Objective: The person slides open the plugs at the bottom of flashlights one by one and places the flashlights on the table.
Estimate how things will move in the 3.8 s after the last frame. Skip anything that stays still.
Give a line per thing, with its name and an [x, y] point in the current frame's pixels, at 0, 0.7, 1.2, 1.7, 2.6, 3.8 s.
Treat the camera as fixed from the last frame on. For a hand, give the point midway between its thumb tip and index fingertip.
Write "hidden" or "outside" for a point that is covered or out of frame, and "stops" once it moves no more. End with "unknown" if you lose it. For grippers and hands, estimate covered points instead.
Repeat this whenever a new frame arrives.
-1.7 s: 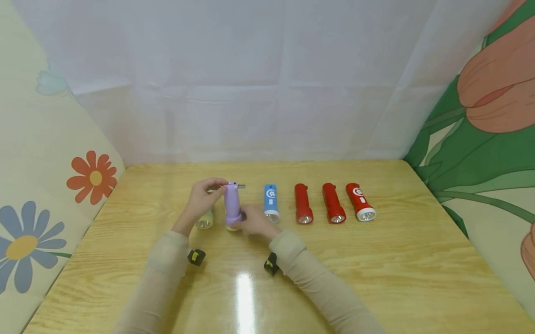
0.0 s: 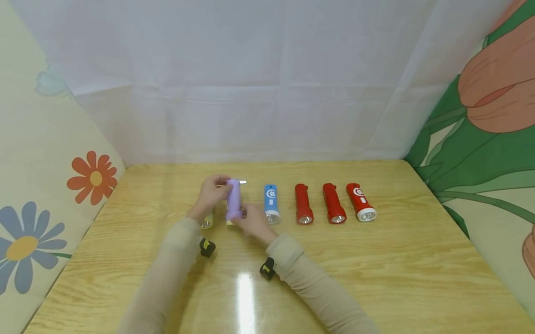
purple flashlight: [234, 201] [234, 200] [236, 200] [236, 201] [246, 200] [246, 200]
left hand: [231, 183] [232, 184] [233, 185] [233, 186] [231, 184] [236, 203]
right hand: [235, 215] [234, 214] [235, 213] [235, 212] [237, 214] [269, 228]

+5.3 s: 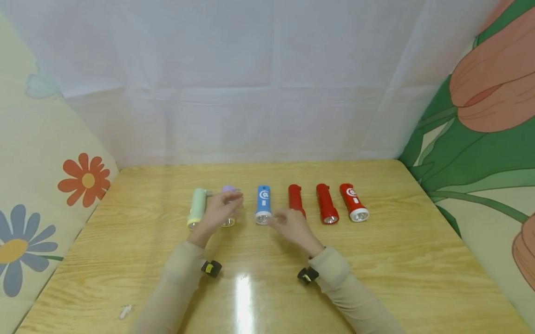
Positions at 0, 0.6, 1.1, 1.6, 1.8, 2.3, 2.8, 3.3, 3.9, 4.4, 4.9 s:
left hand: [243, 198] [251, 190] [256, 187] [260, 186] [261, 186] [264, 189] [263, 188] [262, 183] stops
right hand: [271, 220] [273, 214] [270, 212] [266, 213] stops

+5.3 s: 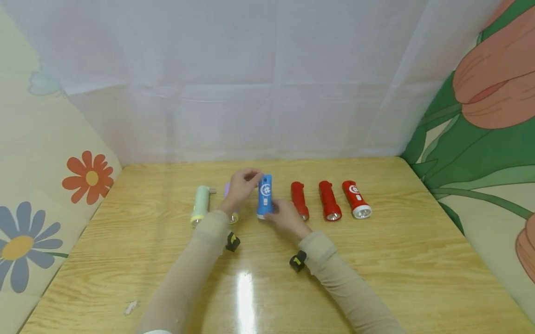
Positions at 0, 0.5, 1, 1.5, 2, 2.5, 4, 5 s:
left hand: [264, 174] [263, 173] [264, 176] [262, 181] [262, 186] [262, 188] [263, 190] [265, 191]

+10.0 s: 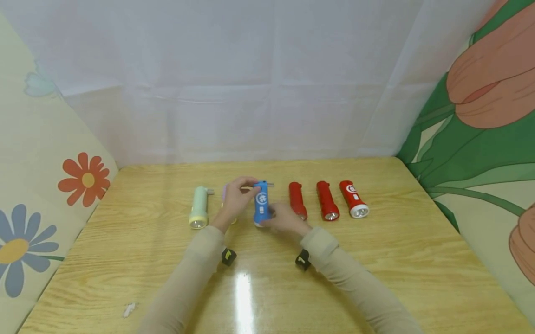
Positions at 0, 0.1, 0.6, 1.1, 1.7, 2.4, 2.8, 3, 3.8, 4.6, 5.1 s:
left hand: [261, 185] [262, 185] [261, 184] [260, 183] [258, 183] [256, 186] [257, 188] [257, 188] [256, 185] [253, 191] [256, 198]
right hand: [261, 219] [262, 218] [262, 214] [263, 213] [263, 210] [263, 210] [261, 211] [261, 211] [267, 208] [278, 209] [288, 210]

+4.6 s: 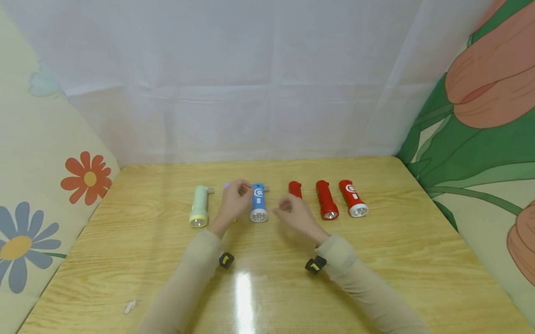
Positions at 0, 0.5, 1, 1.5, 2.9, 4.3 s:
left hand: [253, 190] [256, 197] [261, 204] [266, 204] [284, 182] [291, 187]
right hand: [278, 208] [287, 209] [296, 213] [310, 212] [311, 210] [301, 210]

